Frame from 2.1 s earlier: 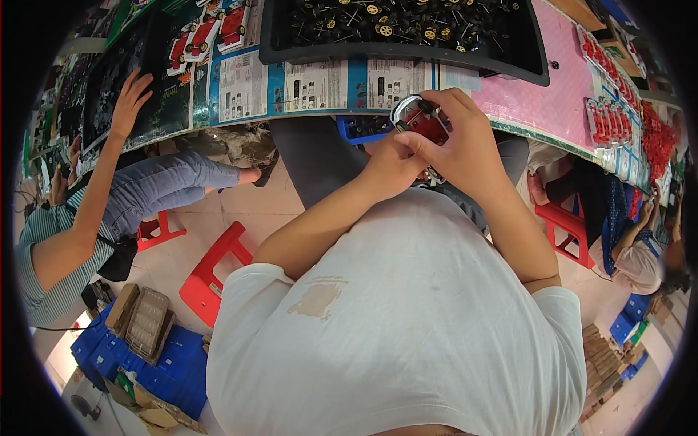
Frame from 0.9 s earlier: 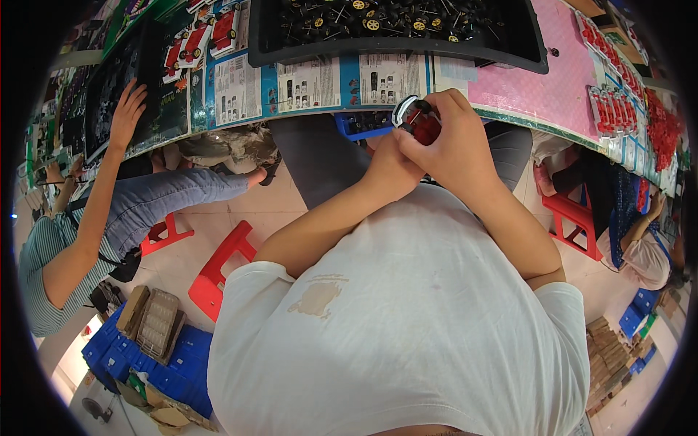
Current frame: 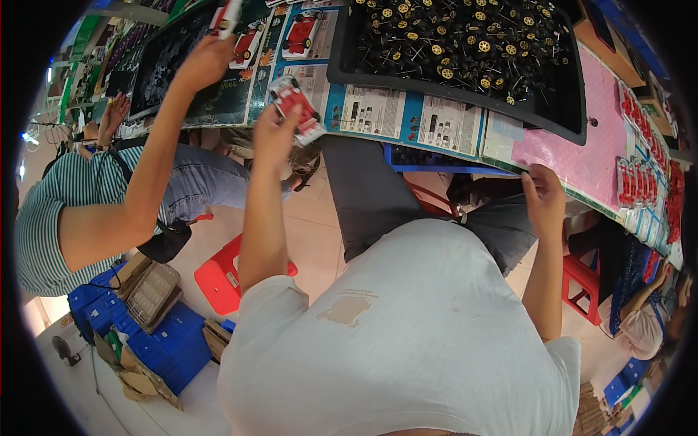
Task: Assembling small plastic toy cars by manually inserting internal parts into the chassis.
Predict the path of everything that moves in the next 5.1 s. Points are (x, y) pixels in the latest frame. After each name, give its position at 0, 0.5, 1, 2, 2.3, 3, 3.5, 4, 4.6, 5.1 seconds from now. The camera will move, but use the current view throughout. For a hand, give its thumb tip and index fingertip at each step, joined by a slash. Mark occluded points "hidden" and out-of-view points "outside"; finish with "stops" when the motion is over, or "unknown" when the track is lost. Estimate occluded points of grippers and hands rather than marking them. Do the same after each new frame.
red and white toy car chassis: (297, 110) (269, 51) (267, 44) (274, 42) stops
red and white toy car chassis: (624, 182) (624, 182) (624, 182) (602, 202) (533, 191) (473, 173) (484, 168) (478, 175) (489, 180) (486, 184)
axle with black wheels: hidden hidden hidden hidden hidden (556, 86) (504, 181) (499, 186) (503, 191) (498, 194)
left hand: (299, 106)/(299, 101) (263, 51)/(256, 56) (273, 63)/(249, 67) (514, 208)/(515, 185) (525, 189)/(527, 177) (480, 176)/(483, 167) (492, 173)/(492, 159) (487, 178)/(488, 165) (492, 183)/(491, 167) (490, 188)/(490, 174)
right hand: (526, 178)/(533, 168) (554, 192)/(559, 187) (557, 187)/(561, 183) (588, 228)/(593, 226) (585, 207)/(591, 206) (563, 97)/(558, 86) (500, 203)/(510, 186) (492, 207)/(511, 180) (490, 210)/(512, 173) (487, 214)/(506, 178)

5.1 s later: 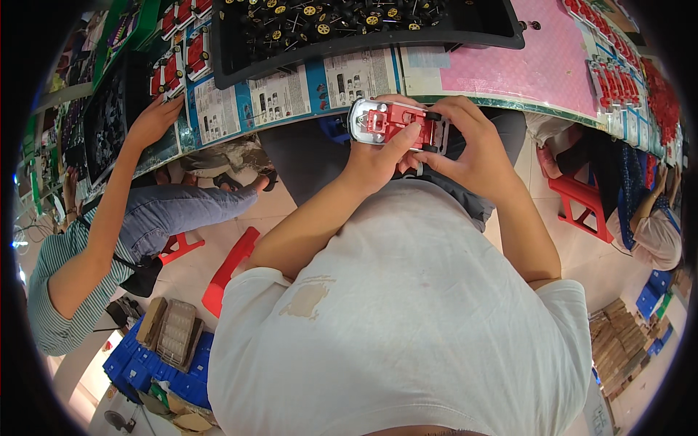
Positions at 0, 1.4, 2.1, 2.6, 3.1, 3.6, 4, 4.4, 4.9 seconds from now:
red and white toy car chassis: (398, 125) (409, 133) (418, 125) (424, 121) (420, 110) (403, 118) (399, 122) (383, 112) (297, 125)
axle with black wheels: (432, 132) (401, 130) (386, 121) (392, 115) (387, 103) (377, 114) (374, 115) (362, 106) (292, 116)
axle with black wheels: (529, 25) (529, 25) (529, 25) (525, 27) (466, 107) (435, 126) (432, 131) (418, 121) (337, 127)
left hand: (417, 128)/(416, 113) (434, 163)/(429, 138) (430, 140)/(428, 124) (435, 134)/(433, 119) (430, 117)/(433, 109) (424, 128)/(421, 111) (425, 143)/(416, 109) (411, 133)/(408, 106) (316, 130)/(314, 109)
right hand: (427, 157)/(435, 111) (399, 154)/(405, 113) (457, 124)/(465, 114) (520, 20)/(530, 22) (465, 138)/(480, 112) (437, 152)/(446, 108) (435, 154)/(437, 111) (417, 146)/(423, 105) (436, 118)/(447, 86)

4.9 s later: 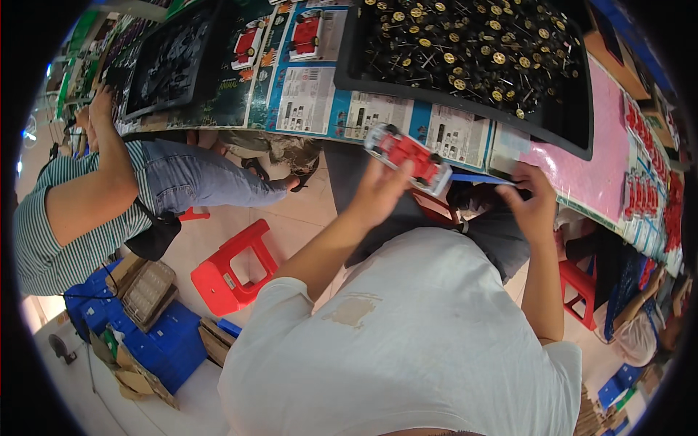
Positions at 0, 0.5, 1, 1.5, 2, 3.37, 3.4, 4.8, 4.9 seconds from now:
red and white toy car chassis: (408, 158) (271, 42) (276, 30) (267, 34) (266, 38) (295, 34) stops
red and white toy car chassis: (631, 194) (631, 194) (631, 194) (631, 194) (631, 194) (616, 196) (616, 195) (518, 187) (519, 186)
axle with black wheels: hidden hidden hidden hidden hidden hidden hidden (546, 200) (526, 198)
left hand: (407, 164)/(406, 142) (267, 42)/(268, 49) (268, 35)/(254, 45) (280, 44)/(251, 47) (287, 46)/(254, 49) (387, 145)/(386, 146) (395, 147)/(394, 147) (513, 189)/(519, 182) (517, 190)/(521, 181)
right hand: (502, 191)/(520, 166) (538, 165)/(539, 162) (535, 169)/(537, 161) (539, 165)/(540, 163) (539, 165)/(541, 162) (609, 212)/(617, 210) (608, 211)/(616, 210) (533, 220)/(549, 216) (515, 219)/(538, 209)

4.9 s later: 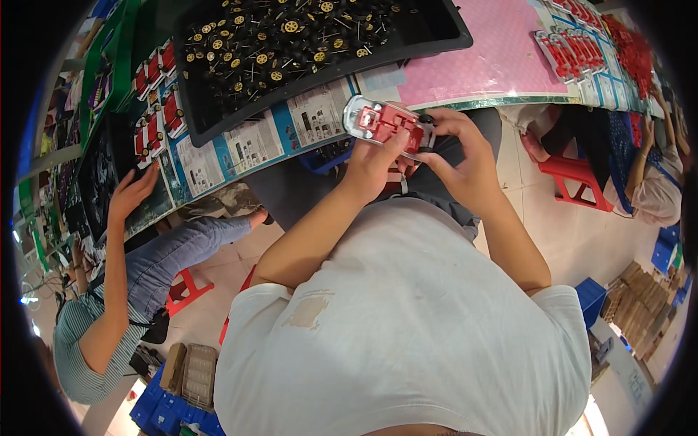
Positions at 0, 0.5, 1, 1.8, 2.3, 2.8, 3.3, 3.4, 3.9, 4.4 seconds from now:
red and white toy car chassis: (388, 128) (349, 150) (345, 143) (356, 146) (225, 170) (163, 133) stops
red and white toy car chassis: (554, 57) (554, 57) (554, 57) (554, 57) (554, 57) (554, 57) (554, 57) (553, 60) (531, 80) (381, 160)
axle with black wheels: (423, 131) (382, 151) (378, 146) (295, 161) (255, 171) hidden hidden hidden hidden hidden
axle with black wheels: hidden hidden (411, 5) (341, 144) (211, 161) hidden hidden hidden hidden hidden
left hand: (401, 130)/(409, 118) (360, 149)/(365, 131) (357, 143)/(365, 128) (388, 161)/(387, 146) (218, 166)/(221, 153) (157, 126)/(166, 128) (159, 157)/(157, 158) (167, 167)/(166, 172) (389, 160)/(394, 142) (386, 160)/(390, 139)
right hand: (425, 158)/(442, 134) (390, 152)/(389, 109) (417, 6)/outside (348, 166)/(347, 120) (472, 84)/(474, 77) (476, 80)/(476, 77) (527, 81)/(533, 74) (554, 84)/(561, 76) (544, 116)/(545, 114) (471, 24)/(467, 12)

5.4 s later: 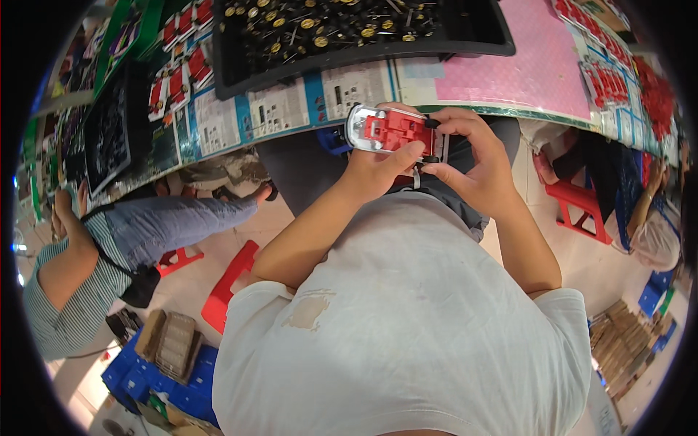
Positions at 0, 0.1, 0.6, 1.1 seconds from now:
red and white toy car chassis: (395, 132) (387, 131) (381, 130) (373, 129)
axle with black wheels: (432, 141) (423, 138) (413, 132) (405, 131)
left hand: (422, 146)/(415, 117) (418, 146)/(408, 117) (404, 137)/(402, 117) (392, 134)/(389, 115)
right hand: (432, 166)/(446, 131) (423, 166)/(435, 129) (447, 79)/(457, 45) (438, 18)/(439, 11)

